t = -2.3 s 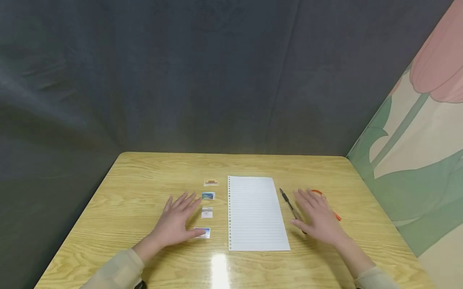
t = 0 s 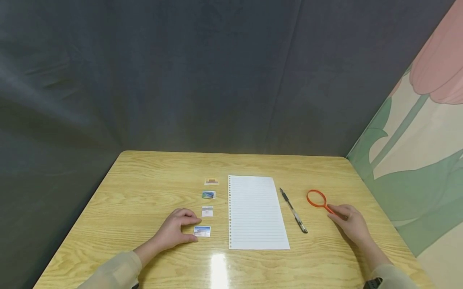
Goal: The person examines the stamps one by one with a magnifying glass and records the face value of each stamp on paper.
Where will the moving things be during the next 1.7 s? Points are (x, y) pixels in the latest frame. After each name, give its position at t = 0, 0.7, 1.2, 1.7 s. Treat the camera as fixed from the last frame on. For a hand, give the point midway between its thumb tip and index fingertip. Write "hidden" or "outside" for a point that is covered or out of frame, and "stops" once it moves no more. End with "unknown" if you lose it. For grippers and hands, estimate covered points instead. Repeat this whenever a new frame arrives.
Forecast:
orange magnifying glass: (326, 206) (325, 206) (319, 196) (273, 197)
right hand: (334, 210) (336, 210) (329, 201) (283, 201)

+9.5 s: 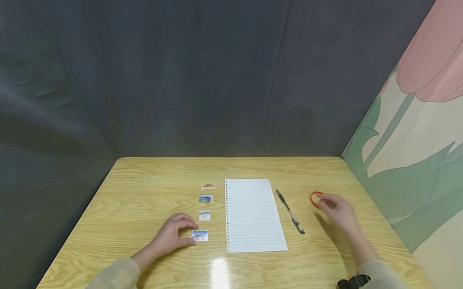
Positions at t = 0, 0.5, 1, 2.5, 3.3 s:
black and clear pen: (290, 211) (290, 211) (290, 211) (292, 203) (287, 200)
left hand: (203, 236) (203, 236) (204, 234) (261, 214) (258, 217)
right hand: (323, 199) (294, 198) (286, 197) (288, 197) (283, 184)

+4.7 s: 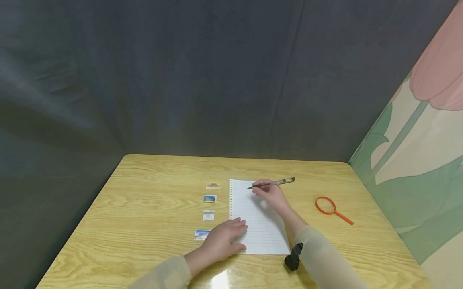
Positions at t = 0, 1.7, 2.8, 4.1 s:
black and clear pen: (271, 184) (258, 189) (257, 189) (256, 192)
right hand: (258, 187) (248, 195) (247, 194) (247, 198)

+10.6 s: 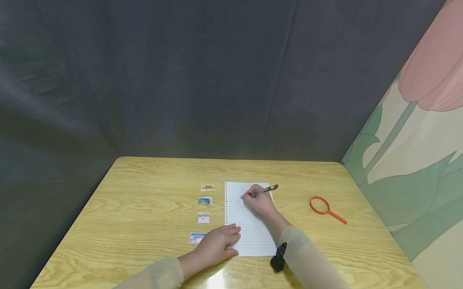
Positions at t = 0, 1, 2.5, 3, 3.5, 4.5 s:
black and clear pen: (260, 192) (260, 192) (262, 193) (261, 195) (270, 197) (275, 208)
right hand: (252, 196) (252, 197) (253, 197) (252, 200) (258, 194) (269, 194)

